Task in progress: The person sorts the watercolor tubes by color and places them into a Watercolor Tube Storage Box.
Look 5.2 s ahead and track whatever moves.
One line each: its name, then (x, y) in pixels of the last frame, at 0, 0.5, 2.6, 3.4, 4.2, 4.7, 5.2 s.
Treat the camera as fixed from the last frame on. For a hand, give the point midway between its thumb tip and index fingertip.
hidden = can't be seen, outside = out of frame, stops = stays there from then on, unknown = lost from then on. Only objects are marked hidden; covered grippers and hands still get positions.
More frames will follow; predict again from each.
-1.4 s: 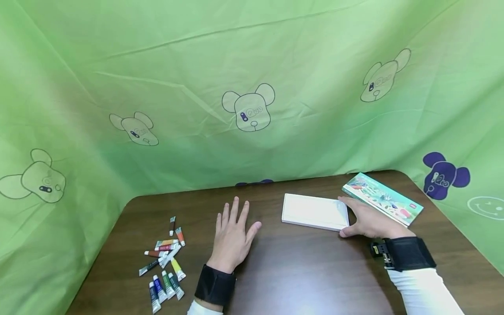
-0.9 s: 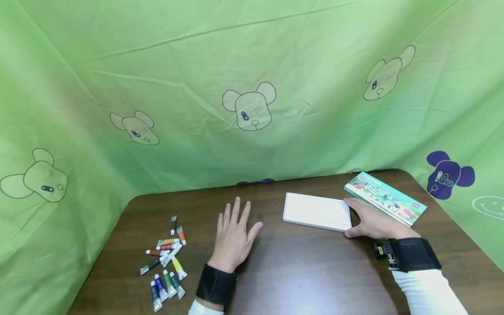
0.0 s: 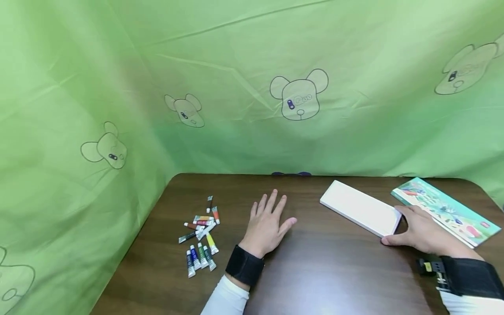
white paint tube tray: (360, 209) (360, 209) (356, 213) (350, 221) (336, 229) (326, 233) (324, 234)
dark navy paint tube: (190, 263) hidden (182, 255) stops
left hand: (294, 209) (234, 209) (186, 259) (184, 260) stops
right hand: (397, 223) (398, 222) (393, 225) (389, 230) (374, 234) (361, 238) (359, 239)

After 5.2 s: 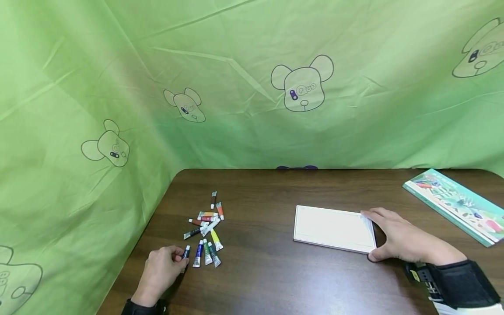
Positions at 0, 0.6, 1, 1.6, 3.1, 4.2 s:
white paint tube tray: (335, 230) (324, 236) (318, 239) stops
dark navy paint tube: (185, 255) (185, 256) (184, 256) (200, 246) (287, 227) (287, 231)
left hand: (189, 262) (188, 263) (187, 264) (204, 253) (294, 227) (292, 234)
right hand: (372, 235) (361, 243) (354, 245) stops

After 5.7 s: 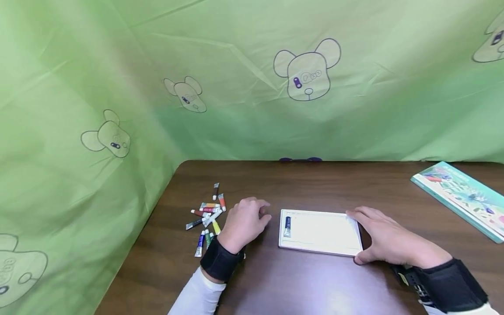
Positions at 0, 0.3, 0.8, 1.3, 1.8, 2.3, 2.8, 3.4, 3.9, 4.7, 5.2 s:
bright blue paint tube: (200, 244) (200, 244) (200, 244) (199, 242) (197, 243) (196, 243) (197, 242) (227, 229) (244, 227) (282, 222) (293, 220)
left hand: (273, 213) (232, 219) (200, 238) (201, 243) (200, 245) (199, 248) (199, 248) (231, 236) (250, 232) (288, 225) (300, 220)

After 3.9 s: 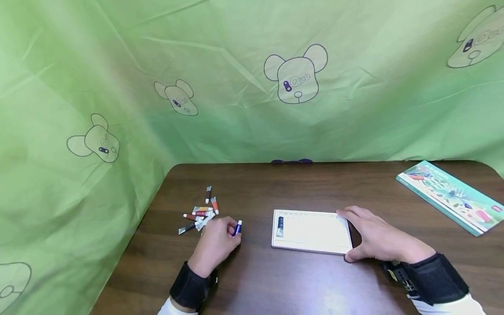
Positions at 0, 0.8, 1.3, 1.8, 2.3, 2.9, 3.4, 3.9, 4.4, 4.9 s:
bright blue paint tube: (237, 229) (274, 223) (285, 221) (286, 223) stops
left hand: (243, 234) (281, 225) (292, 221) (291, 227) (292, 232) (292, 233) (293, 232) (285, 222) (255, 217) (219, 221)

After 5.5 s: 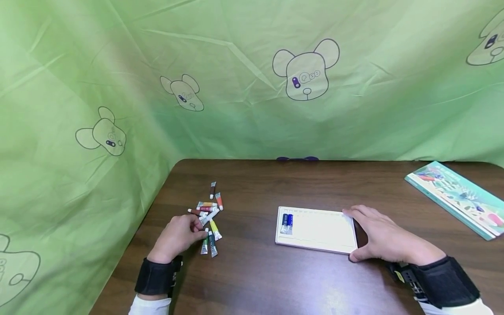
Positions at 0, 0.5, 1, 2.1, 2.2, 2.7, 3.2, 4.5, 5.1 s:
green paint tube: (205, 243) (205, 242) (199, 239) (197, 235) (198, 234) (198, 235) (197, 235) (238, 224) (279, 216)
left hand: (207, 236) (208, 240) (202, 240) (199, 238) (200, 238) (199, 239) (199, 239) (240, 228) (284, 220)

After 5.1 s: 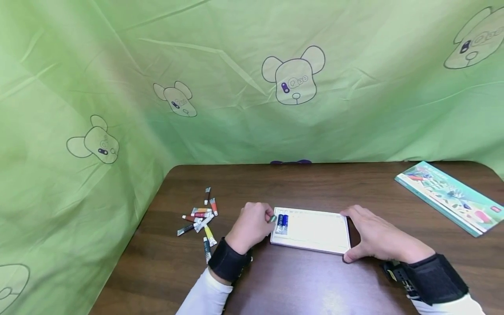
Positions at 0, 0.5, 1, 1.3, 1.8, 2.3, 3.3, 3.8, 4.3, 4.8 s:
green paint tube: (272, 219) (292, 218) (290, 221) stops
left hand: (277, 223) (299, 220) (297, 227) (297, 227) (297, 225) (297, 226) (297, 226) (297, 224) (290, 214) (272, 214)

